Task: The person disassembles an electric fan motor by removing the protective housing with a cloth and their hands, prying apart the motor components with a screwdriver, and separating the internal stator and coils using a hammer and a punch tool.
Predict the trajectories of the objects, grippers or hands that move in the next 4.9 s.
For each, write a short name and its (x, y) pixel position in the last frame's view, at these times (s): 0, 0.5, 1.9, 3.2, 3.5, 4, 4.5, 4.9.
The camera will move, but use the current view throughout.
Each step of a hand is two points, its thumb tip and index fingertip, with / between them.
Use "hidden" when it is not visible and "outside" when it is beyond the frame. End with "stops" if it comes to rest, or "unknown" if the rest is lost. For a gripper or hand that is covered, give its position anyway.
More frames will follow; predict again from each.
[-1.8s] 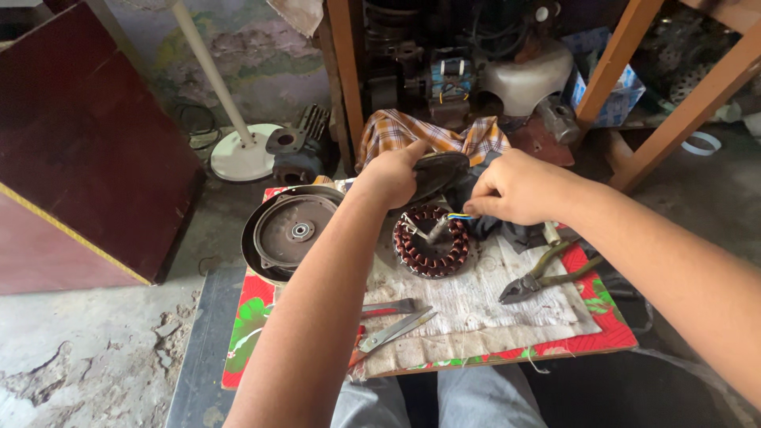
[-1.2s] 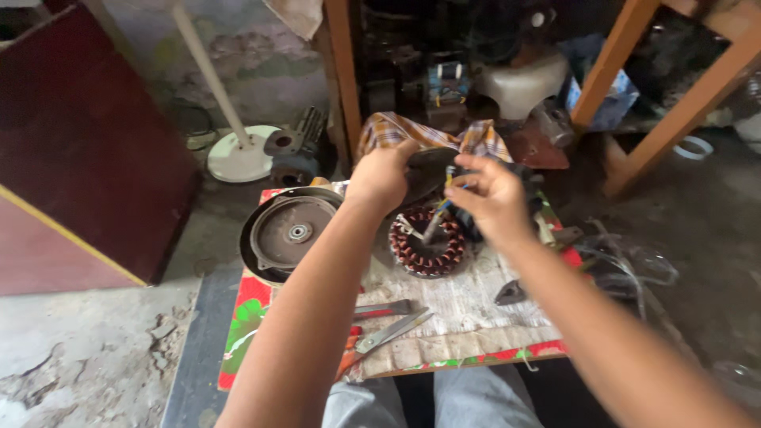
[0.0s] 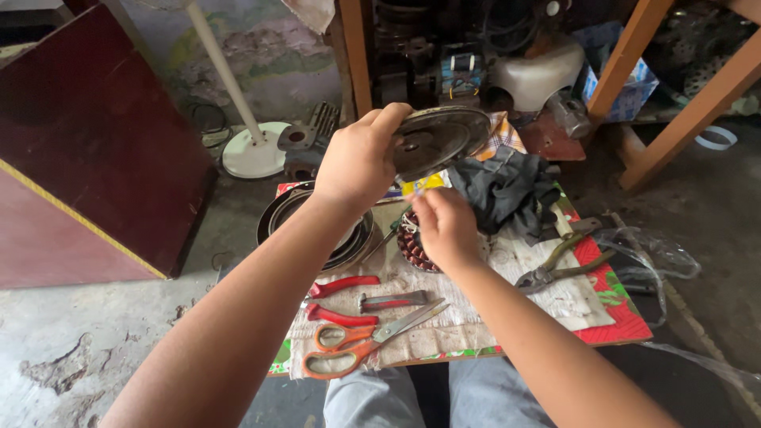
round pale-yellow motor cover plate: (426, 143) (426, 153) (432, 172) (432, 179) (428, 176) (426, 175) (436, 178) (440, 182)
copper-wound stator with shaft and wires: (430, 240) (432, 235) (438, 251) stops
left hand: (394, 140)/(407, 110) (407, 151)/(417, 120) (417, 163)/(422, 140) (415, 162)/(414, 144) (409, 161)/(404, 142) (410, 164)/(406, 145) (418, 180)/(424, 150) (430, 193)/(434, 164)
right hand: (416, 198)/(412, 201) (430, 176)/(433, 181) (433, 189)/(432, 194) (424, 203)/(425, 192) (427, 206)/(424, 194) (430, 207)/(432, 203) (431, 199)/(436, 202) (425, 203)/(433, 196)

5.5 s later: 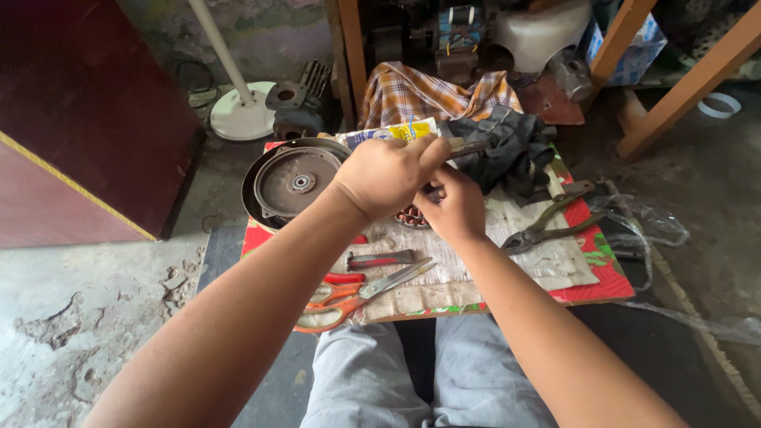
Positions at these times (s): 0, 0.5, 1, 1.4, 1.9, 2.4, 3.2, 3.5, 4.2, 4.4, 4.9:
round pale-yellow motor cover plate: (430, 152) (433, 167) (432, 176) (424, 186) (430, 181) (424, 185) (429, 189) (430, 192) (427, 179) (429, 180) (433, 183)
copper-wound stator with shaft and wires: (423, 200) (424, 205) (426, 187) (428, 171) stops
left hand: (425, 172)/(436, 148) (424, 189)/(431, 177) (420, 212)/(425, 205) (403, 218)/(411, 208) (432, 214)/(402, 159) (409, 229)/(407, 157) (434, 219)/(416, 156) (434, 221)/(420, 157) (446, 173)/(414, 144) (449, 174)/(420, 143) (454, 178)/(427, 144)
right hand: (411, 192)/(424, 178) (424, 178)/(433, 169) (440, 204)/(445, 176) (489, 161)/(482, 153) (459, 186)/(466, 164) (444, 222)/(476, 171) (463, 216)/(476, 183) (461, 229)/(455, 162) (456, 209)/(455, 155) (459, 210)/(461, 160) (460, 213)/(465, 159)

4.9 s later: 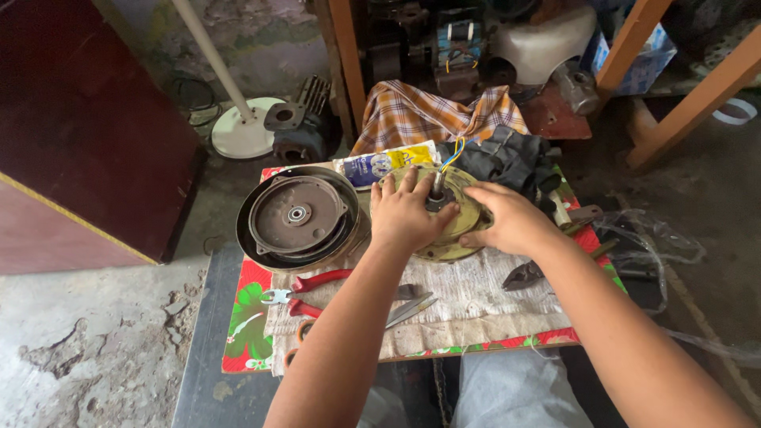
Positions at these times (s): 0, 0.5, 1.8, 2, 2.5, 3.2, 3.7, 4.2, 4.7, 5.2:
dark grey cloth: (505, 163) (505, 163) (505, 163) (504, 156) (550, 64) (488, 156) (566, 92) (512, 149) (501, 162) (536, 154)
hammer with pale wooden handle: (559, 208) (559, 208) (559, 208) (559, 208) (559, 208) (550, 178) (623, 72) (612, 174) (504, 130) (588, 156)
left hand: (458, 209)/(429, 172) (456, 232)/(429, 175) stops
right hand: (465, 244)/(470, 187) (449, 261)/(460, 179) (473, 239)/(462, 220) (492, 196)/(492, 158) (608, 53)/(620, 39) (550, 182)/(566, 175) (626, 84)/(611, 101) (633, 165)/(650, 166) (526, 129)/(520, 149) (604, 158)/(619, 169)

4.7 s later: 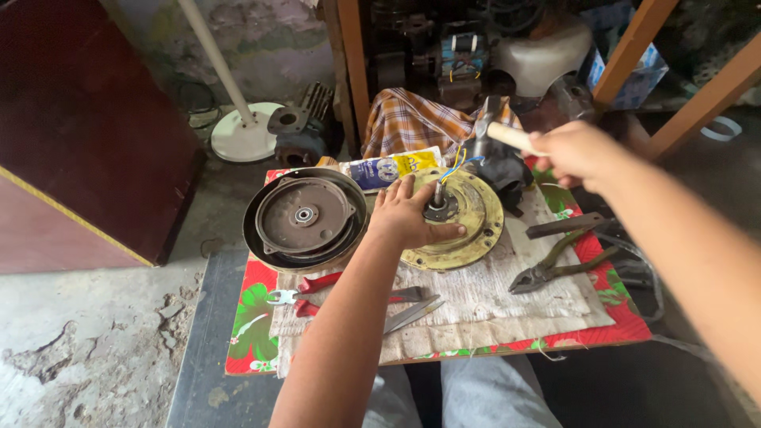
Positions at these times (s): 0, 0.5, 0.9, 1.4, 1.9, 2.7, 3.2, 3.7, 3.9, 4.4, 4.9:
dark grey cloth: (505, 170) (539, 163) (539, 165) (569, 174) hidden hidden hidden hidden hidden hidden hidden
hammer with pale wooden handle: (514, 138) (592, 166) (576, 130) (582, 185) (517, 170) (497, 211) (502, 212) (542, 169) (505, 200) (507, 193) (500, 207)
left hand: (465, 236)/(432, 181) (465, 236)/(431, 181) (464, 235)/(431, 180) (466, 236)/(432, 182) (467, 235)/(432, 180) (474, 235)/(437, 179) (464, 247)/(424, 176) (464, 250)/(431, 180) (461, 254)/(432, 178) (472, 237)/(423, 181) (475, 243)/(436, 180)
right hand: (531, 138)/(525, 157) (606, 168)/(620, 179) (595, 146)/(598, 142) (602, 193)/(608, 193) (554, 187)/(543, 194) (526, 227)/(529, 242) (522, 227)/(522, 245) (561, 197)/(542, 209) (526, 215)/(526, 228) (530, 205)/(527, 224) (519, 223)/(517, 239)

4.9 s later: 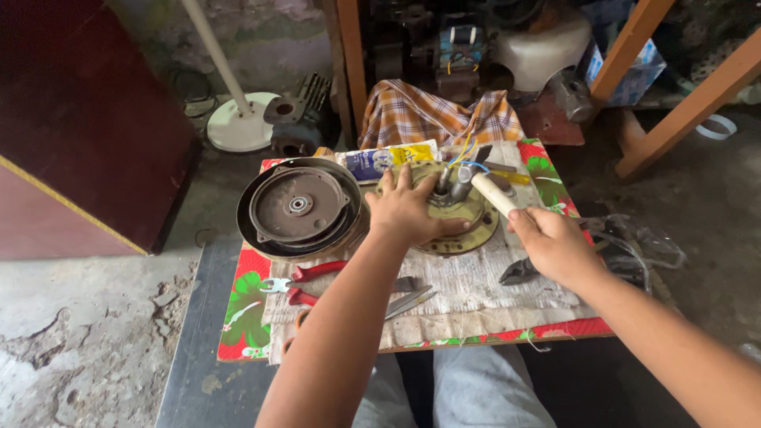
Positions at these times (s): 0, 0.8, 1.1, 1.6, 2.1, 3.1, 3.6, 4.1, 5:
hammer with pale wooden handle: (495, 195) (490, 198) (513, 184) (510, 187) (533, 175) (495, 190) (488, 193) (491, 192) (494, 185)
left hand: (470, 234)/(432, 172) (472, 227)/(429, 172) (451, 199)/(427, 165) (452, 178)/(455, 167) (450, 164)/(438, 157) (473, 221)/(434, 168) (471, 223)/(435, 170) stops
right hand: (514, 215)/(511, 232) (509, 219)/(512, 236) (528, 202)/(523, 218) (522, 203)/(518, 218) (544, 196)/(531, 212) (518, 210)/(514, 224) (504, 211)/(509, 229) (510, 211)/(515, 229) (518, 203)/(522, 221)

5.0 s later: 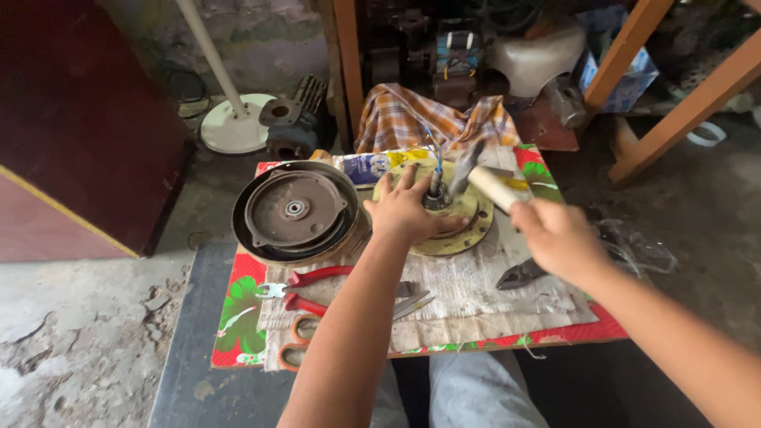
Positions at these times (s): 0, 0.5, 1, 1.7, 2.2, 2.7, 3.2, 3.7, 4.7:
hammer with pale wooden handle: (495, 189) (532, 129) (514, 167) (512, 158) (480, 201) (522, 190) (522, 186) (491, 188) (518, 157)
left hand: (466, 228)/(430, 173) (464, 231)/(430, 176) (462, 232)/(429, 176) (461, 233)/(429, 177) (456, 236)/(430, 179) (469, 213)/(418, 188) (463, 235)/(428, 172) stops
right hand: (519, 208)/(523, 226) (551, 166)/(542, 185) (520, 198)/(532, 218) (528, 190)/(525, 208) (493, 219)/(509, 231) (534, 209)/(527, 226) (537, 207)/(524, 221) (511, 204)/(516, 222) (540, 182)/(537, 204)

